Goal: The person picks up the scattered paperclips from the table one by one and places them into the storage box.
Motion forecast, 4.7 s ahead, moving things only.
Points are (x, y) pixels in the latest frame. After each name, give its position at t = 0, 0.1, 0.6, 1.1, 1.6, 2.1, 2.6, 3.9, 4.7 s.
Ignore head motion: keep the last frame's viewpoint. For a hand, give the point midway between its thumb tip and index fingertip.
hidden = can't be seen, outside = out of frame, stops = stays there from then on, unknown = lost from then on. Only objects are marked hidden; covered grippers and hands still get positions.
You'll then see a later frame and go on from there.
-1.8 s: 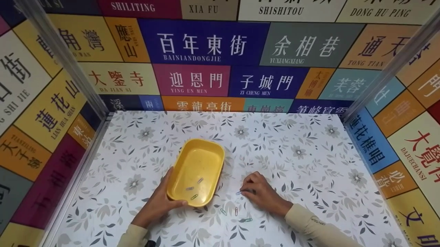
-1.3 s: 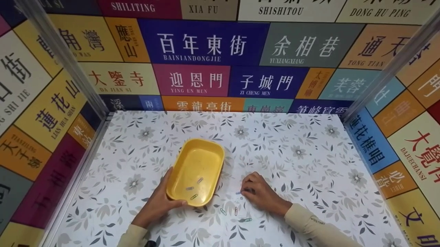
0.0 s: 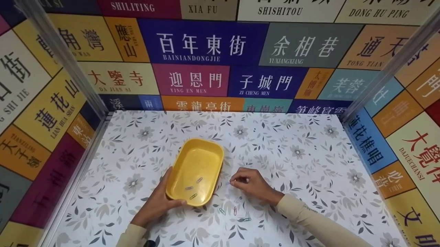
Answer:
blue paperclip: (230, 183) (228, 181) (223, 177) (217, 175) (212, 171) (208, 171) (203, 172) (193, 174) (193, 173)
right hand: (235, 179) (234, 178) (229, 174) (223, 171) (219, 167) (215, 167) (210, 167) (199, 170) (200, 167)

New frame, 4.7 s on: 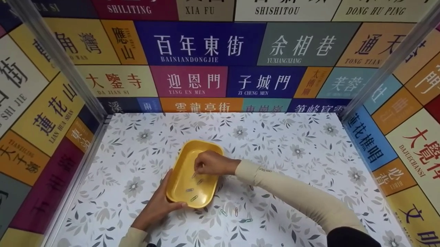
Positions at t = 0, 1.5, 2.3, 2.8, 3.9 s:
right hand: (201, 169) (241, 172) (253, 181) stops

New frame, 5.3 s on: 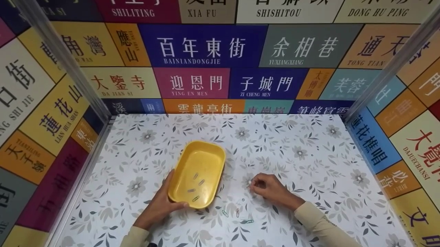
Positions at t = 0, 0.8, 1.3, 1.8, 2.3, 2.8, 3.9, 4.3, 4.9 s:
dark red paperclip: (250, 186) (243, 181) (238, 177) (230, 175) (224, 174) (220, 175) (214, 175) (211, 173) (209, 174)
right hand: (255, 184) (248, 179) (244, 175) (237, 172) (231, 172) (226, 172) (219, 171) (216, 170) (214, 169)

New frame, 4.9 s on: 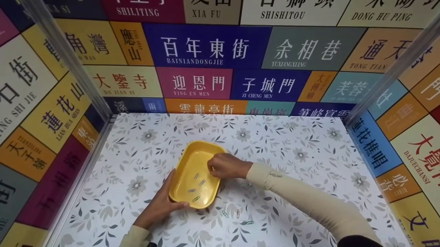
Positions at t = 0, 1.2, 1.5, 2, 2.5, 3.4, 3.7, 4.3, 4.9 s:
right hand: (215, 170) (213, 169) (215, 171) (222, 181) (229, 188) (238, 196) (240, 198) (242, 200) (243, 201)

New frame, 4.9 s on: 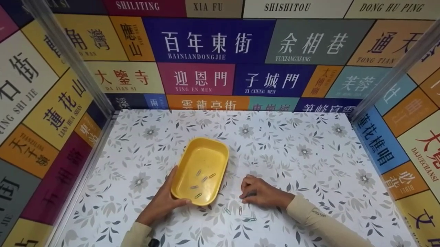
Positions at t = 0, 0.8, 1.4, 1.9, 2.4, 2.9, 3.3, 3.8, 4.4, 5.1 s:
pale pink paperclip: (240, 199) (241, 200) (241, 200) (242, 196) (239, 195) (233, 194) (230, 191) (226, 188) (221, 184) (216, 178)
right hand: (246, 197) (247, 199) (247, 197) (248, 191) (244, 190) (239, 190) (236, 186) (233, 184) (228, 180) (222, 174)

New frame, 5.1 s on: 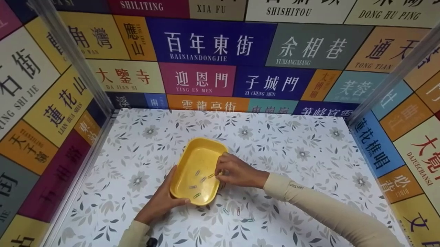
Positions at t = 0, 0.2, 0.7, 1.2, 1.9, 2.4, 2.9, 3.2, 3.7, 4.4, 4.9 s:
right hand: (221, 174) (219, 174) (217, 170) (215, 170) (213, 170) (215, 167) (218, 165) (220, 169) (221, 178) (228, 186) (231, 196)

